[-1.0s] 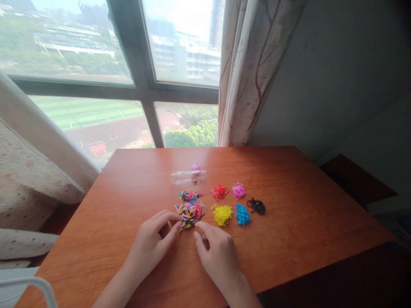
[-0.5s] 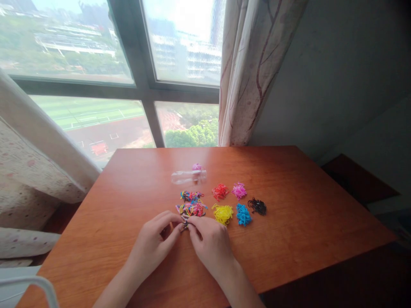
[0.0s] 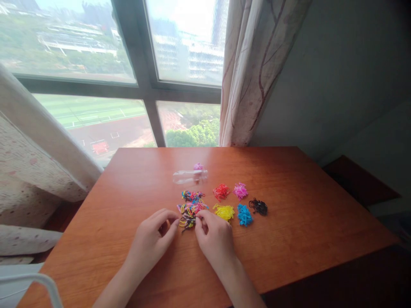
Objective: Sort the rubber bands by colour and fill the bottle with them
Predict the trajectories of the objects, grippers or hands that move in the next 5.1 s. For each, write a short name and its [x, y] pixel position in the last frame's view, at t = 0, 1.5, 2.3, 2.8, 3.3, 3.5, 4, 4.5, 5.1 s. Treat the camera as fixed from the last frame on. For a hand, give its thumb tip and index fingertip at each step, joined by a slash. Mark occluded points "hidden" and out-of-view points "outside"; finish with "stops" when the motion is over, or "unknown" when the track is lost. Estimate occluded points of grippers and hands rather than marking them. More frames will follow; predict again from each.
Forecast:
black rubber band: [195, 217] [206, 219] [265, 208] hidden hidden hidden hidden hidden hidden
left hand: [179, 221]/[179, 226] [185, 226]/[188, 223] [184, 226]/[188, 225] [181, 232]/[184, 234] [182, 230]/[187, 227] [183, 230]/[188, 226] [182, 232]/[187, 233] [174, 217]/[177, 212] [175, 209]/[175, 213]
right hand: [201, 220]/[196, 220] [213, 223]/[208, 221] [271, 213]/[268, 207] [232, 222]/[225, 220] [204, 230]/[197, 230] [201, 230]/[195, 229] [201, 228]/[197, 232] stops

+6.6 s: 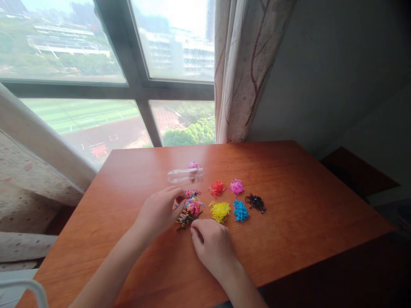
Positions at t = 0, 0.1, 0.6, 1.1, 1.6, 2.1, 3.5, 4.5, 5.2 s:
pink rubber band: [186, 198] [178, 199] [210, 189] hidden hidden hidden hidden hidden hidden
left hand: [182, 202]/[183, 204] [174, 203]/[173, 208] [206, 191]/[207, 194] [233, 178]/[233, 181] [202, 191]/[203, 193] [171, 218]/[173, 220] [173, 219]/[176, 221] stops
right hand: [197, 230]/[193, 233] [197, 230]/[193, 234] [197, 229]/[193, 233] [199, 232]/[195, 235] [198, 229]/[194, 233] [194, 227]/[193, 230] [191, 227]/[185, 231] [191, 226]/[184, 227] [192, 234]/[186, 232]

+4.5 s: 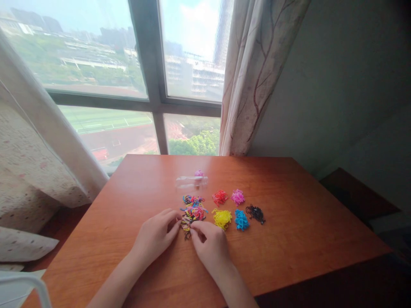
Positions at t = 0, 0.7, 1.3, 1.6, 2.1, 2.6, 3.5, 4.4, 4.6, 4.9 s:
black rubber band: hidden [189, 232] [194, 236] [250, 214] [265, 219] [262, 218] hidden hidden hidden hidden
right hand: [195, 231]/[188, 230] [195, 238]/[189, 236] [200, 237]/[195, 239] [253, 217]/[252, 220] [269, 220]/[267, 221] [268, 219]/[265, 218] [204, 236]/[195, 236] stops

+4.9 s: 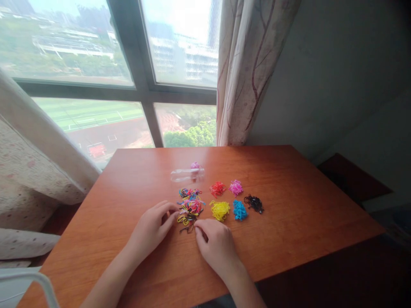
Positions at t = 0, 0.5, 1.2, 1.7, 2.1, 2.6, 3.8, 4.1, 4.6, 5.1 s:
pink rubber band: [179, 210] [177, 211] [234, 181] hidden hidden hidden hidden hidden hidden hidden
black rubber band: [191, 229] [191, 229] [191, 229] [191, 229] [191, 229] [191, 229] [189, 228] [205, 221] [261, 211] hidden
left hand: [178, 213]/[181, 216] [178, 213]/[177, 219] [228, 183]/[229, 185] [229, 179]/[229, 183] [190, 201]/[193, 202] [175, 215]/[176, 218] stops
right hand: [200, 228]/[193, 230] [200, 229]/[193, 230] [200, 229]/[194, 229] [200, 230]/[193, 231] [199, 230]/[192, 232] [197, 230]/[192, 229] [197, 231]/[194, 235] [212, 226]/[208, 229] [265, 212]/[264, 212] [258, 211]/[256, 211]

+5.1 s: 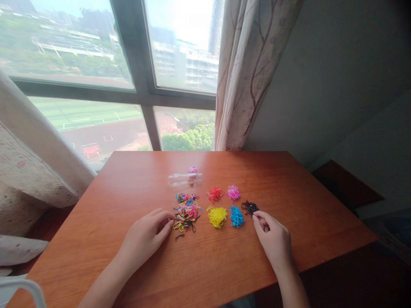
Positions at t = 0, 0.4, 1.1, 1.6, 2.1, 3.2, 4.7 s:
yellow rubber band: hidden hidden [177, 221] [208, 211] [210, 209] hidden hidden
black rubber band: [180, 236] [180, 236] [180, 236] hidden hidden [184, 237] [223, 223]
left hand: [172, 222]/[175, 224] [173, 228]/[175, 229] [173, 222]/[175, 226] [203, 212]/[204, 217] [206, 209]/[204, 215] [174, 220]/[175, 227] [175, 222]/[178, 225]
right hand: [256, 217]/[254, 217] [212, 229]/[207, 232] [197, 239]/[194, 244] [196, 239]/[194, 244] [196, 240]/[193, 244] [190, 238]/[187, 243] [229, 223]/[223, 224]

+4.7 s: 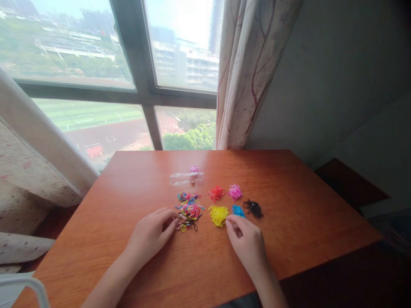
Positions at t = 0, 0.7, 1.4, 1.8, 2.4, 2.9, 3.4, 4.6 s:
yellow rubber band: hidden hidden [183, 220] [202, 209] [215, 204] [210, 204] [208, 207] hidden
left hand: [177, 220]/[180, 224] [177, 224]/[181, 225] [180, 223]/[184, 225] [198, 211]/[201, 214] [208, 208]/[211, 212] [205, 202]/[208, 207] [202, 207]/[204, 210] [186, 207]/[188, 208]
right hand: [230, 222]/[225, 222] [194, 239]/[189, 242] [197, 237]/[193, 242] [199, 232]/[196, 233] [203, 232]/[198, 232] [205, 231]/[197, 231] [204, 232]/[197, 231] [212, 234]/[206, 235]

